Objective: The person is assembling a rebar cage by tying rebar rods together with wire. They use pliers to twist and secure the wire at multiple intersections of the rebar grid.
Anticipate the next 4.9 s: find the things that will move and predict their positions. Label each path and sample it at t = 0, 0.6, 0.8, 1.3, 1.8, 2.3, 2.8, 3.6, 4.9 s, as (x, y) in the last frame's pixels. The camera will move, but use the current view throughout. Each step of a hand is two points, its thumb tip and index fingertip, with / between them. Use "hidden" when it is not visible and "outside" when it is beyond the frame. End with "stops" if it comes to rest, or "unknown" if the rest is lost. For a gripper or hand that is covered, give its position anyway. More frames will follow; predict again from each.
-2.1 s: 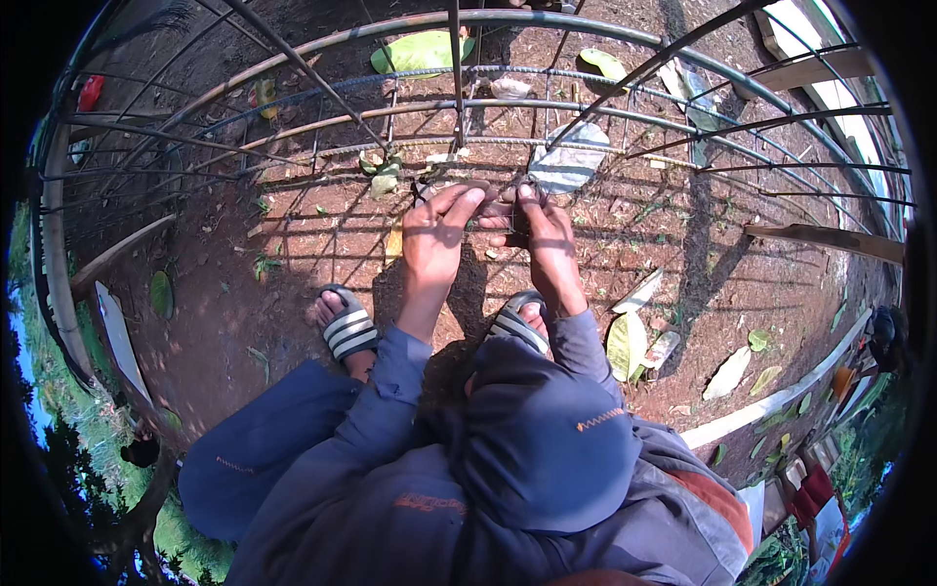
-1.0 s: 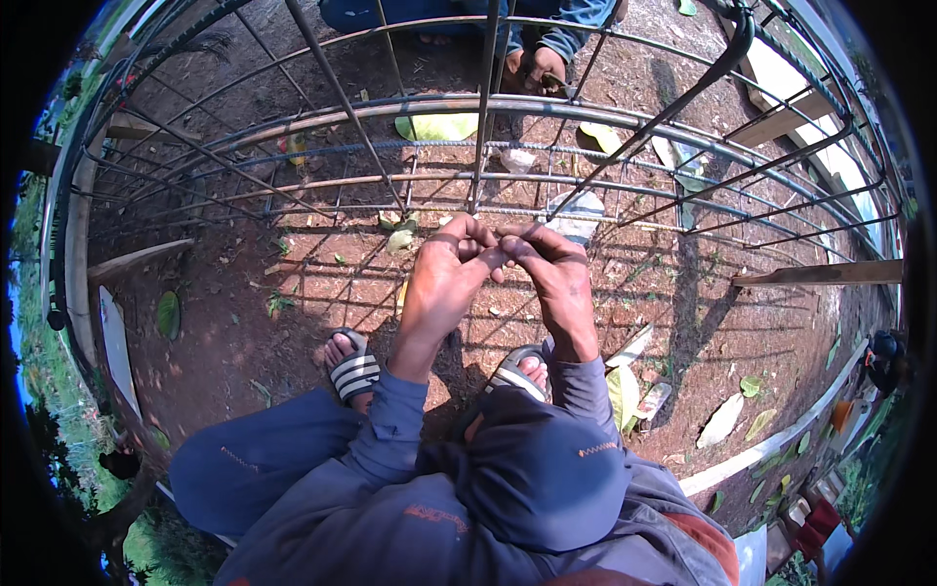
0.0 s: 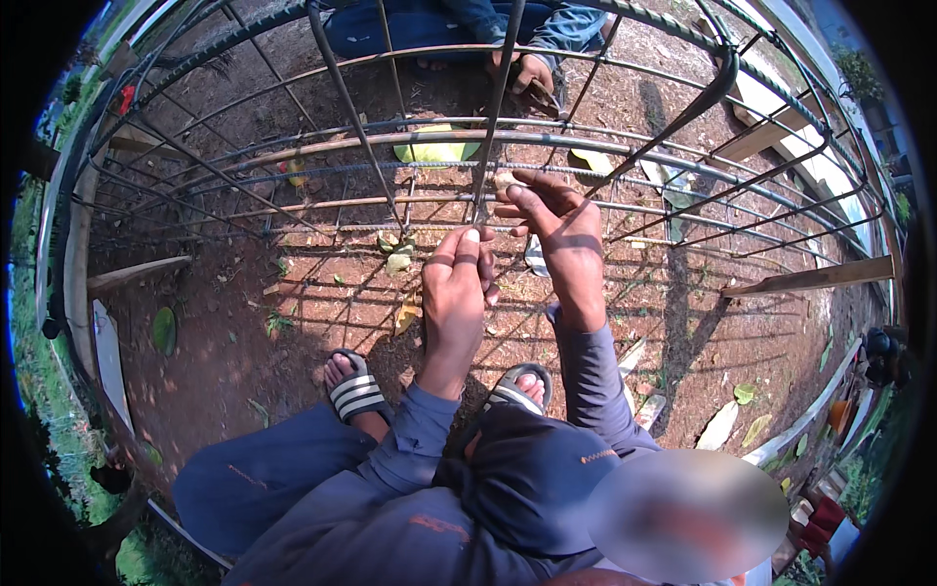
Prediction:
looped bundle of thin tie wire: (485, 242) (496, 190) (498, 193) (465, 223) (471, 213) (448, 138) (469, 115) (491, 68) (478, 175)
left hand: (471, 235)/(491, 235) (481, 168)/(505, 171) (485, 172)/(501, 171) (438, 182)/(466, 157) (460, 182)/(458, 159) (465, 116)/(446, 123) (486, 115)/(459, 114) (478, 124)/(473, 65) (476, 181)/(475, 147)
right hand: (517, 190)/(513, 179) (498, 111)/(501, 100) (503, 111)/(506, 99) (506, 158)/(503, 145) (492, 175)/(501, 141) (496, 165)/(496, 157) (499, 160)/(500, 155) (507, 161)/(509, 159) (507, 159)/(507, 159)

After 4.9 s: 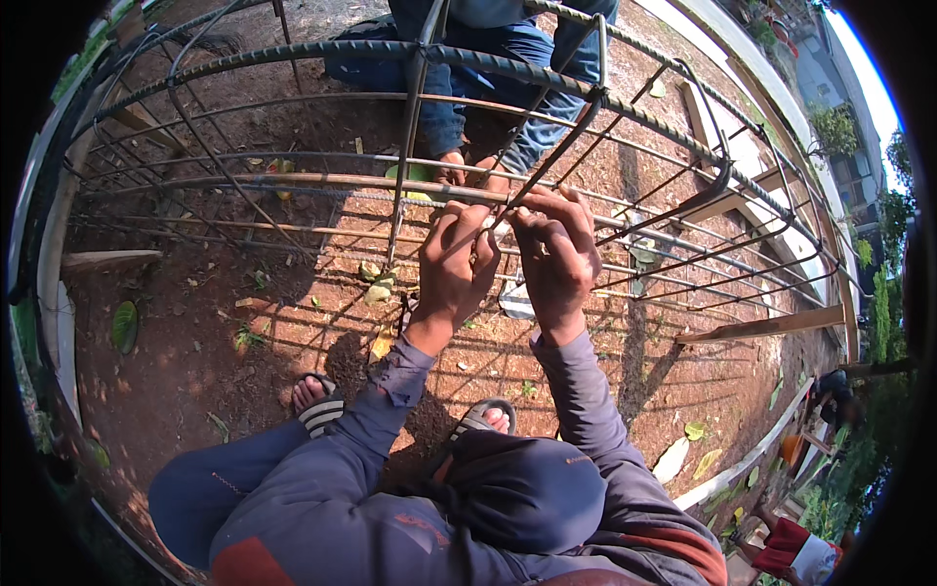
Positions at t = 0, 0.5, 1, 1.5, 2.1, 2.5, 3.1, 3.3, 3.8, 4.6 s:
black-handled pliers with orange bands: (420, 352) (420, 352) (420, 352) (420, 352) (406, 329) (396, 349) (447, 330) (458, 325) (468, 312) (448, 309)
looped bundle of thin tie wire: (490, 227) (483, 227) (489, 232) (473, 246) (474, 251) (467, 256) (490, 283) (493, 285) (491, 289) (479, 295)
left hand: (484, 231)/(489, 200) (471, 178)/(498, 211) (511, 174)/(502, 215) (395, 273)/(409, 286) (417, 360)/(398, 343) (402, 364)/(402, 347) (392, 418)/(454, 340) (396, 406)/(464, 322) (394, 376)/(467, 311) (403, 341)/(455, 320)
right hand: (520, 217)/(522, 218) (509, 236)/(501, 213) (504, 227)/(501, 195) (496, 216)/(501, 205) (478, 209)/(493, 216) (459, 297)/(484, 234) (488, 289)/(485, 268) (485, 291)/(484, 265) (479, 296)/(480, 273) (459, 296)/(468, 279)

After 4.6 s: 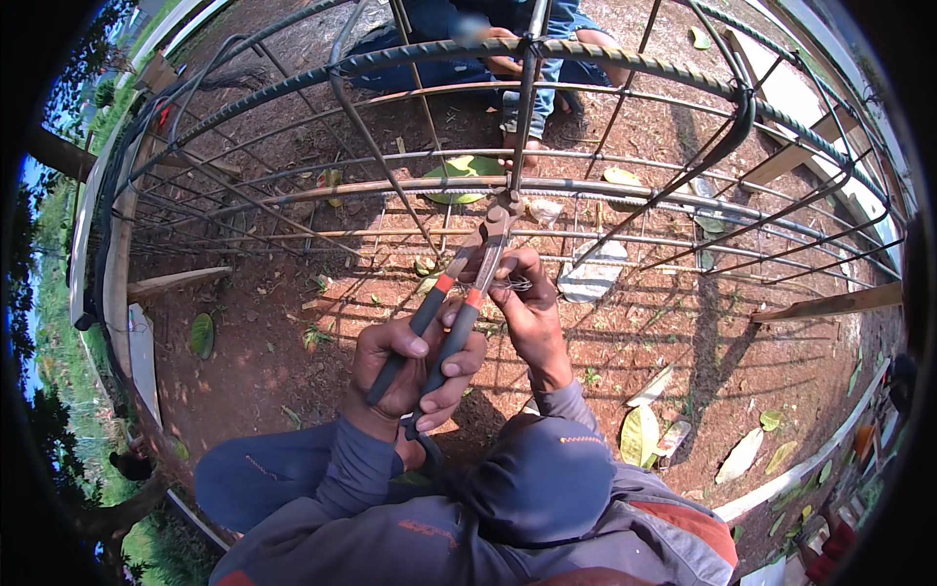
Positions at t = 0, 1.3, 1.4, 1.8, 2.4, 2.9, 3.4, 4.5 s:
black-handled pliers with orange bands: (454, 305) (496, 279) (496, 280) (494, 311) (440, 285) (471, 316) (492, 353) (452, 358)
looped bundle of thin tie wire: (508, 284) hidden hidden hidden hidden hidden (522, 274) (495, 304)
left hand: (412, 339)/(465, 315) (515, 341)/(495, 314) (513, 354)/(491, 316) (490, 409)/(532, 401) (418, 363)/(383, 346) (498, 367)/(493, 398) (508, 406)/(518, 432) (487, 313)/(491, 279)
right hand: (489, 286)/(495, 269) (465, 318)/(485, 304) (470, 310)/(472, 307) (502, 323)/(496, 306) (435, 257)/(414, 276) (561, 257)/(450, 246) (526, 251)/(506, 247) (511, 292)/(494, 291)

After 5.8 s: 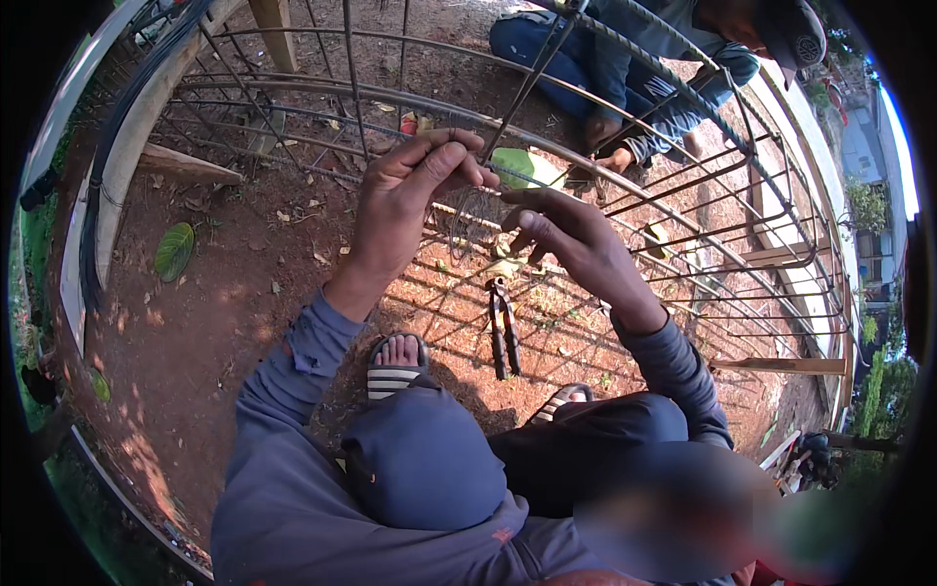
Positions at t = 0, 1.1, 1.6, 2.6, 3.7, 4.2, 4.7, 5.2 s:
looped bundle of thin tie wire: (476, 205) (475, 303) (464, 288) (502, 290) (511, 282) (513, 281) (502, 269) (474, 290)
left hand: (456, 149)/(481, 146) (494, 268)/(499, 267) (465, 270)/(465, 268) (478, 273)/(488, 270) (494, 286)/(494, 277) (497, 297)/(497, 284) (488, 279)/(477, 288) (464, 295)/(469, 300)
right hand: (521, 217)/(505, 201) (512, 272)/(496, 269) (494, 271)/(482, 269) (553, 258)/(539, 260) (537, 272)/(529, 270) (525, 292)/(526, 274) (522, 266)/(516, 264) (486, 272)/(494, 267)

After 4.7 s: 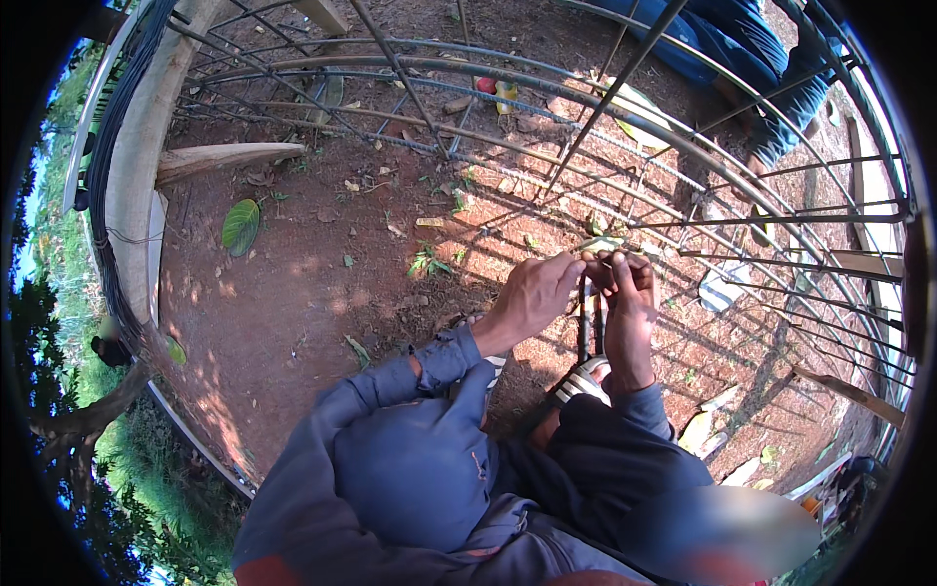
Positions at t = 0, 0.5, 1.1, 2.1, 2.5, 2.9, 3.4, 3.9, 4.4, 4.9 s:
looped bundle of thin tie wire: (597, 259) (564, 275) (536, 249) (565, 211) (549, 203) (545, 198) (549, 182) (541, 184) (540, 184) (538, 192)
left hand: (580, 270)/(568, 277) (553, 280)/(559, 284) (534, 265)/(535, 264) (540, 211)/(551, 207) (540, 225)/(546, 216) (523, 217)/(529, 210) (538, 166)/(540, 167) (531, 175)/(527, 171) (521, 189)/(523, 180) (507, 226)/(522, 197)
right hand: (621, 260)/(614, 255) (580, 256)/(589, 250) (573, 218)/(575, 205) (570, 192)/(570, 189) (553, 210)/(560, 193) (546, 203)/(558, 192) (544, 200)/(558, 188) (543, 198)/(558, 189) (552, 202)/(547, 183) (547, 199)/(545, 182)

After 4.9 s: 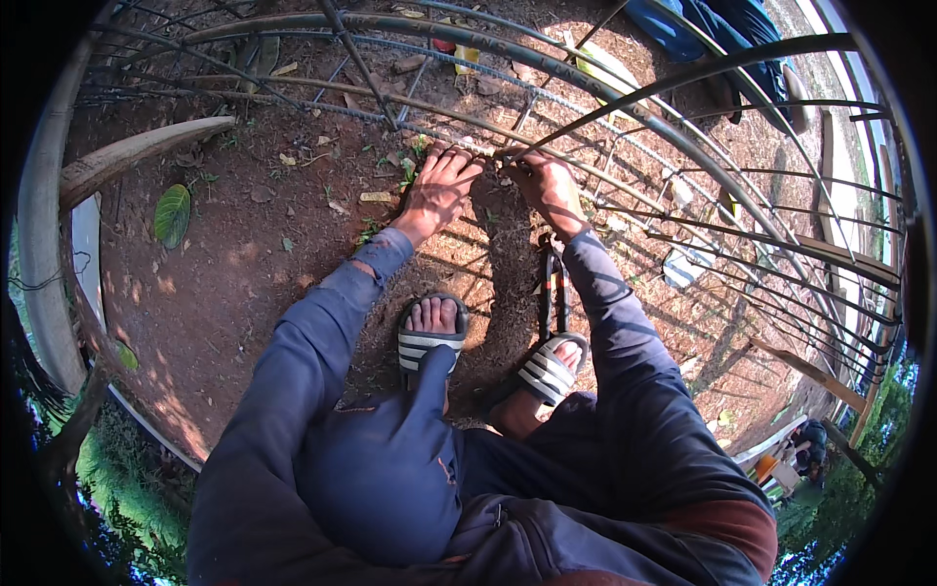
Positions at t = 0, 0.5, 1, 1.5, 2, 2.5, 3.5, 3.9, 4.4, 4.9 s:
black-handled pliers with orange bands: (555, 287) (555, 287) (555, 287) (555, 287) (555, 287) (555, 287) (555, 284) (550, 286) (550, 292) (513, 284)
looped bundle of thin tie wire: (495, 161) (496, 162) (501, 160) (505, 168) (502, 176) (507, 188) (544, 184) (541, 187) (546, 192) (534, 198)
left hand: (459, 197)/(476, 166) (475, 198)/(488, 169) (475, 193)/(489, 167) (487, 192)/(495, 174) (483, 192)/(488, 180) (491, 173)/(506, 173) (573, 297)/(552, 293) (566, 293)/(546, 292) (531, 281)/(535, 280) (494, 273)/(494, 278)
right hand: (507, 171)/(504, 152) (507, 170)/(504, 155) (504, 171)/(504, 151) (529, 165)/(526, 154) (510, 175)/(515, 165) (505, 200)/(505, 188) (536, 196)/(543, 177) (530, 193)/(531, 180) (524, 189)/(526, 174) (517, 226)/(514, 192)

